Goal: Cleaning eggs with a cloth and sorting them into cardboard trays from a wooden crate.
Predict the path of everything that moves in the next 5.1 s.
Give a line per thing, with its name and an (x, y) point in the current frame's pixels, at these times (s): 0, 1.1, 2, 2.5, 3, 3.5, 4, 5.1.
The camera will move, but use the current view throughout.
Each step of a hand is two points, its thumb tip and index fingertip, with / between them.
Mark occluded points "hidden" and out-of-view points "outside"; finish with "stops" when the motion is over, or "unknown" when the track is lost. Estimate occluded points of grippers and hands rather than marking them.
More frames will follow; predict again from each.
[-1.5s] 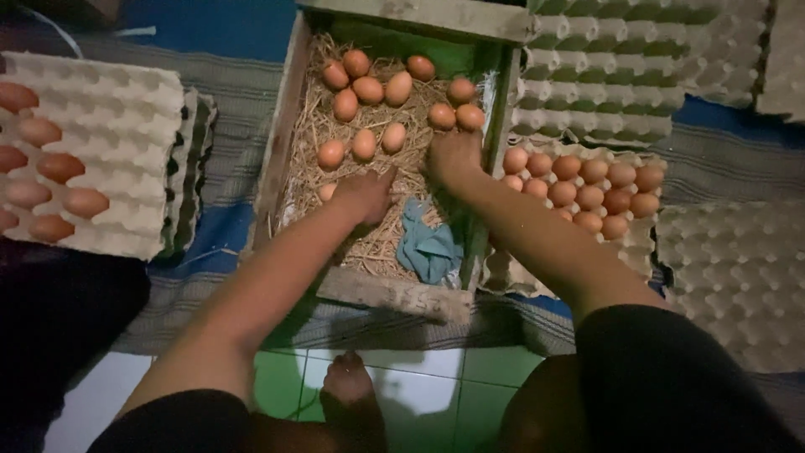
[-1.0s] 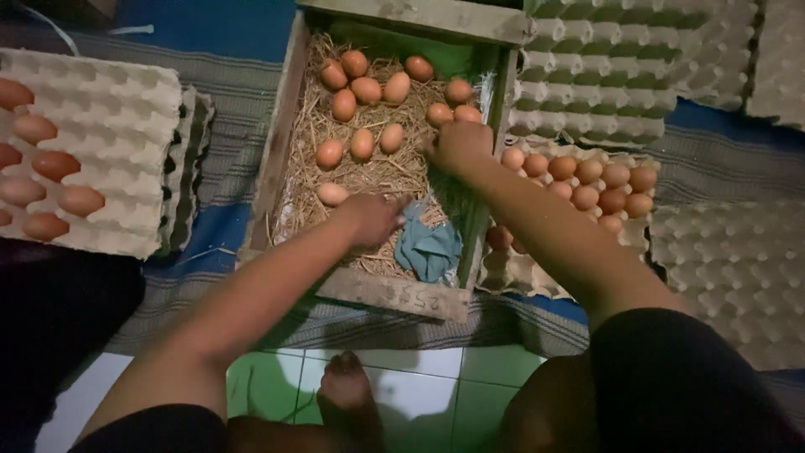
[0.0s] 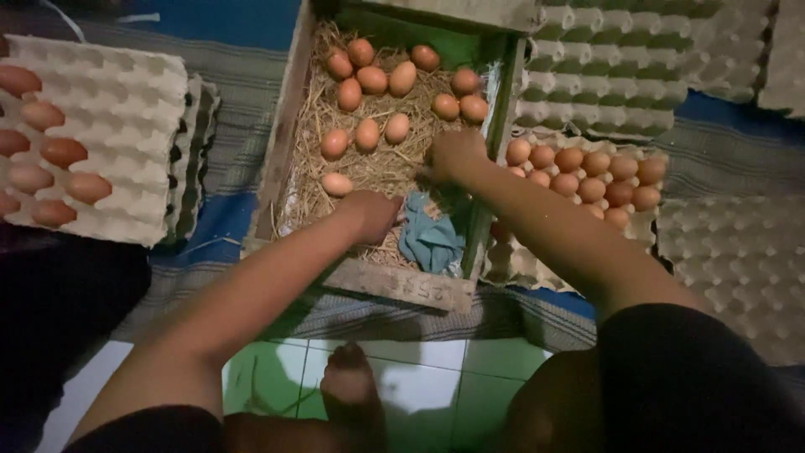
left hand: (393, 218)/(395, 200) (372, 224)/(366, 211) (378, 239)/(379, 213) (391, 241)/(387, 216) (383, 242)/(381, 220) (388, 237)/(382, 228) (392, 246)/(380, 228) (382, 230)/(375, 216)
right hand: (428, 171)/(445, 168) (456, 157)/(452, 156) (448, 172)/(454, 172) (453, 158)/(453, 168) (462, 160)/(460, 170) (456, 148)/(455, 156) (456, 152)/(456, 161) (462, 124)/(466, 123)

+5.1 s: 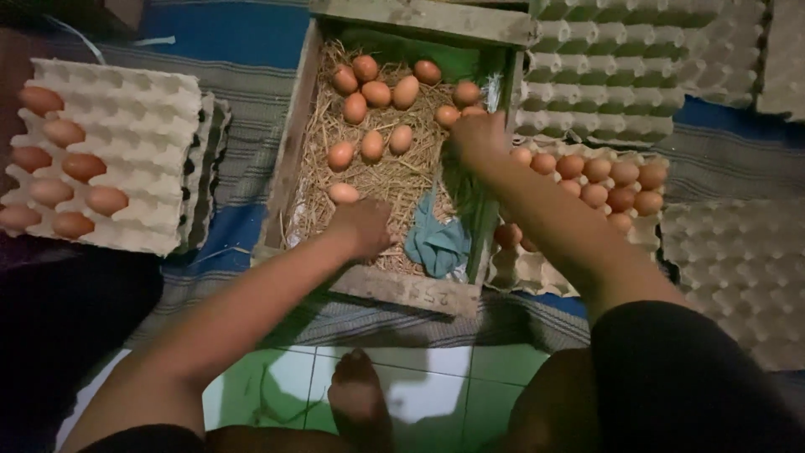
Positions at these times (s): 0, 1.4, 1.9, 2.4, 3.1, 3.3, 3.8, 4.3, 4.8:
blue-green cloth: (436, 240) (436, 240) (434, 243) (407, 208) (430, 186) (444, 203) (446, 181) (420, 176) (432, 165)
left hand: (390, 233)/(383, 220) (353, 194)/(342, 185) (348, 208)/(356, 187) (352, 199)/(347, 185) (443, 205)/(427, 195) (447, 198)/(428, 164) (441, 197)/(439, 164) (406, 142)/(389, 147) (433, 193)/(426, 158)
right hand: (467, 129)/(471, 127) (446, 192)/(453, 201) (452, 239)/(455, 237) (440, 207)/(424, 178) (438, 162)/(430, 159) (448, 154)/(437, 158) (470, 137)/(449, 131) (423, 169)/(438, 153) (462, 136)/(462, 180)

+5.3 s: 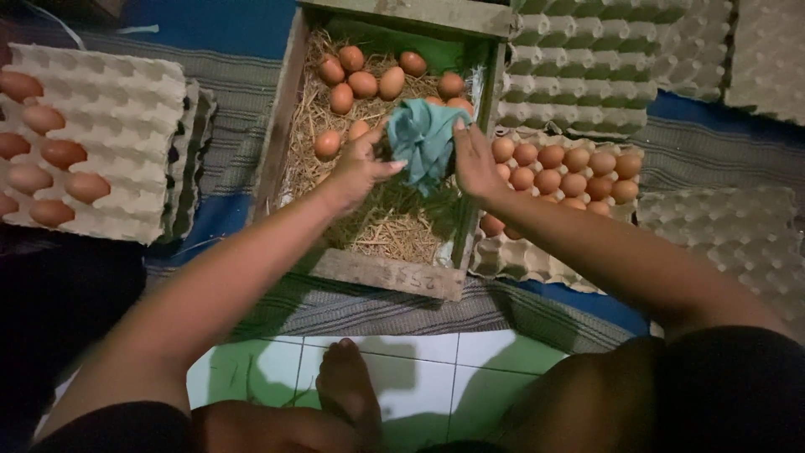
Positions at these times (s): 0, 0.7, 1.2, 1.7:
blue-green cloth: (424, 141) (408, 132) stops
right hand: (458, 124)/(449, 126) (426, 152)/(424, 138) (424, 152)/(421, 126) (430, 155)/(426, 136)

